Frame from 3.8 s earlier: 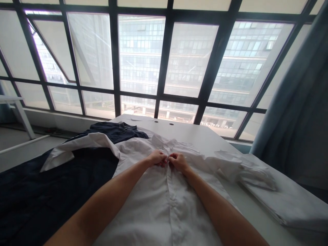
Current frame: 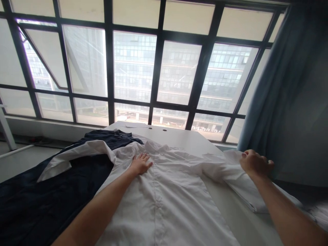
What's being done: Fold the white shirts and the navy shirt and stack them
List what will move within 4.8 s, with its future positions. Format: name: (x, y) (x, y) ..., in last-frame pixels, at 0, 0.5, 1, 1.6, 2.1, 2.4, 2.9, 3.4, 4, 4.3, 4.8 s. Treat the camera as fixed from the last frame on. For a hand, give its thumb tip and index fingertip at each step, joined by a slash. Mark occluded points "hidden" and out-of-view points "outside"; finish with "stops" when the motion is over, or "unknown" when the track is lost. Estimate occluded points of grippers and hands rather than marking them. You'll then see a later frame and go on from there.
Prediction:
white long-sleeved button shirt: (159, 189) (161, 217) (154, 239) (154, 224) (155, 225) (156, 226) (157, 226) (156, 220) stops
left hand: (152, 163)/(150, 157) (153, 160)/(157, 172) (165, 230)/(162, 221) (149, 230)/(157, 198) (133, 212)/(139, 215) (126, 226)/(134, 209) (135, 218)/(144, 199) (134, 215)/(138, 194) outside/(150, 244) outside outside

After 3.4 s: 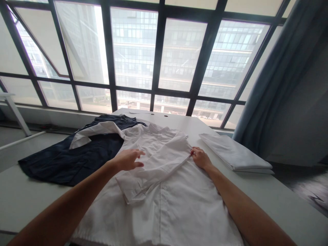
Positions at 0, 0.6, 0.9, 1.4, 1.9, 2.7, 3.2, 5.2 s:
white long-sleeved button shirt: (160, 174) (161, 174) (161, 174) (161, 174) (162, 175) (163, 167) (165, 166) (161, 166)
left hand: (144, 167)/(146, 156) (148, 203)/(156, 180) (147, 190)/(148, 188) (142, 187)/(143, 189) (159, 187)/(161, 179) (183, 134)/(180, 130) (182, 134)/(181, 133) (119, 119)/(119, 118)

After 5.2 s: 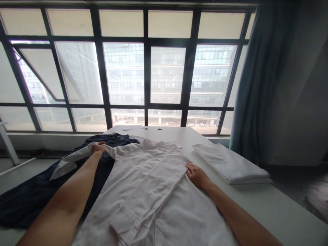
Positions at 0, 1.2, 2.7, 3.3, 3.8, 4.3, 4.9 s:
white long-sleeved button shirt: (153, 188) (154, 190) (158, 180) (157, 184) (157, 188) stops
left hand: (107, 140)/(107, 139) (141, 182)/(144, 186) (145, 150)/(142, 149) unknown
right hand: (188, 171)/(185, 166) (172, 174)/(169, 170) (186, 197)/(185, 195) (185, 183)/(187, 184) (191, 187)/(186, 184) (186, 191)/(186, 189) (186, 182)/(186, 183)

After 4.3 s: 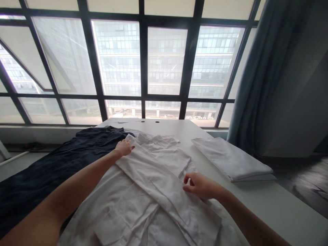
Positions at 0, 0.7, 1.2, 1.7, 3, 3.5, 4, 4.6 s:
white long-sleeved button shirt: (153, 186) (153, 186) (151, 182) (149, 180) (152, 176) (152, 174) (150, 172) (143, 177)
left hand: (133, 146)/(130, 141) (136, 157)/(135, 150) (137, 170)/(138, 162) (137, 171)/(139, 162) (138, 171)/(139, 162) (137, 172)/(139, 162) (137, 173)/(140, 163) (127, 232)/(132, 219)
right hand: (184, 190)/(185, 188) (184, 180)/(184, 180) (188, 154)/(185, 154) unknown

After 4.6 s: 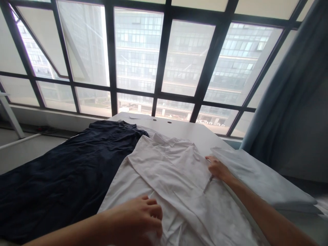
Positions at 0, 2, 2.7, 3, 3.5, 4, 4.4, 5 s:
white long-sleeved button shirt: (168, 188) (167, 188) (165, 188) (172, 197) (171, 191) (171, 187) (171, 184) (174, 189)
left hand: outside/(159, 241) (154, 242)/(167, 242) outside/(176, 236) (164, 230)/(173, 214) (150, 162)/(148, 154) (156, 157)/(156, 150) (156, 147)/(153, 141) (144, 159)/(143, 152)

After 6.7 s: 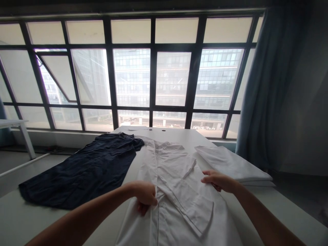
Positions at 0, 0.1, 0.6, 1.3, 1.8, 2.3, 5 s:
white long-sleeved button shirt: (169, 184) (168, 185) (162, 185) (157, 186) (159, 188) (159, 186) (163, 180)
left hand: (152, 206)/(145, 212) (152, 207)/(144, 212) (151, 187)/(154, 179) (152, 210)/(157, 183) (156, 206)/(160, 199) (162, 212)/(162, 204) (176, 150)/(173, 146)
right hand: (202, 182)/(199, 181) (200, 180)/(198, 180) (176, 176)/(171, 170) (155, 207)/(153, 187) outside/(161, 238) outside unknown

